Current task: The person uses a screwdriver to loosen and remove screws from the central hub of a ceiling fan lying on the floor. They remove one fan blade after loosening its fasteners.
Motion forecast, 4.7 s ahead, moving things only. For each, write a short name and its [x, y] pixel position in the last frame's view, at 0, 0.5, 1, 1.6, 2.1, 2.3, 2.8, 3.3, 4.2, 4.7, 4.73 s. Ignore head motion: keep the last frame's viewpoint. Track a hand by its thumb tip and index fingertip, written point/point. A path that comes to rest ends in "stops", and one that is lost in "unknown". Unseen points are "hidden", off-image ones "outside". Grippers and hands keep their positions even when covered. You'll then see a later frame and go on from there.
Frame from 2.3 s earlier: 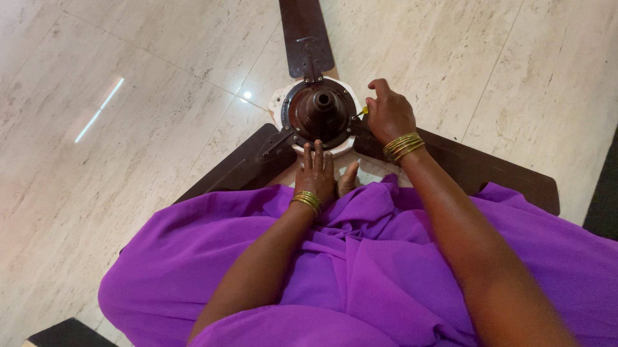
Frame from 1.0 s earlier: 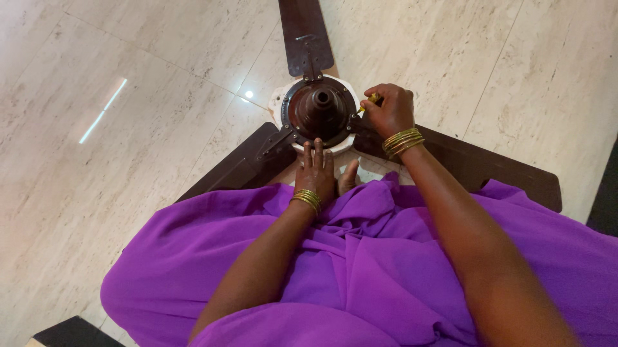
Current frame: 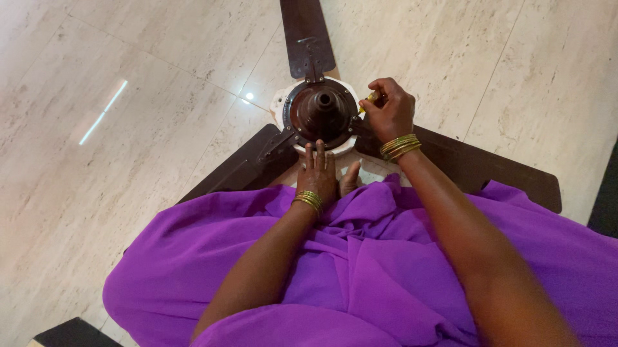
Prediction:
right hand: [360, 101]/[371, 85] [362, 100]/[369, 94] [366, 92]/[372, 94] [368, 96]/[377, 85] [362, 99]/[361, 86] [359, 101]/[363, 84] [356, 98]/[374, 97] [364, 97]/[368, 91] [364, 95]/[383, 95] [367, 96]/[373, 90] [367, 95]/[372, 89]

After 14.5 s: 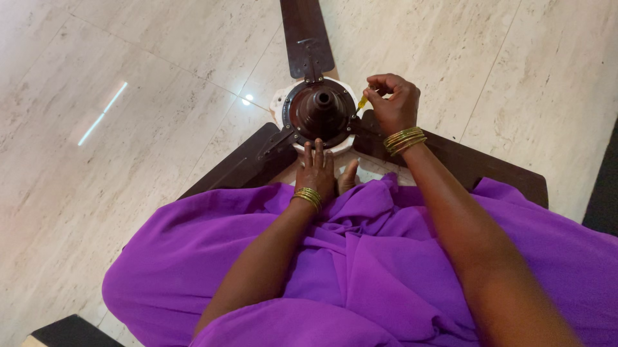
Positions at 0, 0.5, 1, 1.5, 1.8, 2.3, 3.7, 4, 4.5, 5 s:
yellow screwdriver: [363, 101] [363, 104] [364, 103] [367, 103] [368, 102] [361, 103] [345, 99] [354, 82] stops
small silver screw: [353, 117] [353, 119] [354, 119] [357, 119] [356, 117] [348, 118] [330, 115] [337, 99] stops
left hand: [332, 176]/[327, 151] [334, 173]/[328, 150] [332, 175]/[329, 151] [302, 298]/[288, 294] [301, 305]/[290, 298] [333, 315]/[329, 300] outside/[380, 346] outside/[378, 335] [378, 335]/[404, 327] [371, 339]/[380, 318]
right hand: [366, 91]/[369, 80] [366, 93]/[370, 85] [368, 93]/[369, 85] [371, 93]/[372, 86] [372, 93]/[373, 85] [364, 93]/[365, 85] [354, 87]/[353, 80] [368, 73]/[366, 60] stops

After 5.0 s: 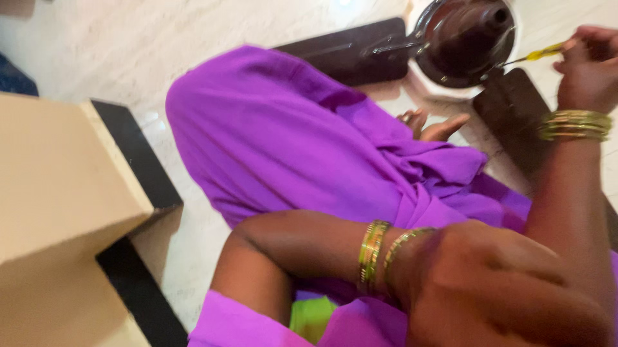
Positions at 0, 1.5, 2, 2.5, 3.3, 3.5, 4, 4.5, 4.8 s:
yellow screwdriver: [540, 53] [529, 73] [530, 72] [527, 71] [534, 66] [532, 70] [527, 72] [532, 69] [533, 68]
small silver screw: [500, 66] [502, 85] stops
left hand: [547, 342]/[568, 327] [410, 137]/[409, 134] stops
right hand: [569, 48]/[579, 36] [544, 59]/[561, 52] [543, 58]/[557, 53] [537, 59]/[550, 47] [545, 56]/[554, 43] [545, 56]/[554, 49] [540, 56]/[553, 56] [543, 54]/[553, 49] [552, 55]/[560, 45]

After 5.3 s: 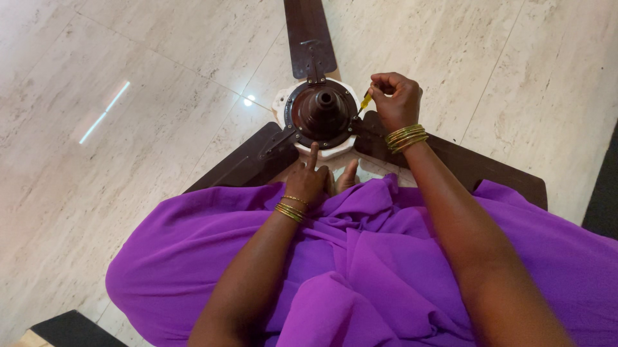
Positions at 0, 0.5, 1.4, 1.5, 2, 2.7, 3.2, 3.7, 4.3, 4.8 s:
yellow screwdriver: [367, 99] [365, 101] [366, 102] [366, 101] [386, 99] [361, 121] [359, 122] [366, 117] [358, 149] [364, 165]
right hand: [369, 87]/[372, 77] [369, 89]/[371, 79] [366, 91]/[372, 83] [365, 90]/[371, 84] [390, 73]/[389, 73] [353, 118]/[359, 118] [357, 118]/[360, 118] [360, 119]/[363, 115] [362, 155]/[363, 150] [368, 168]/[369, 166]

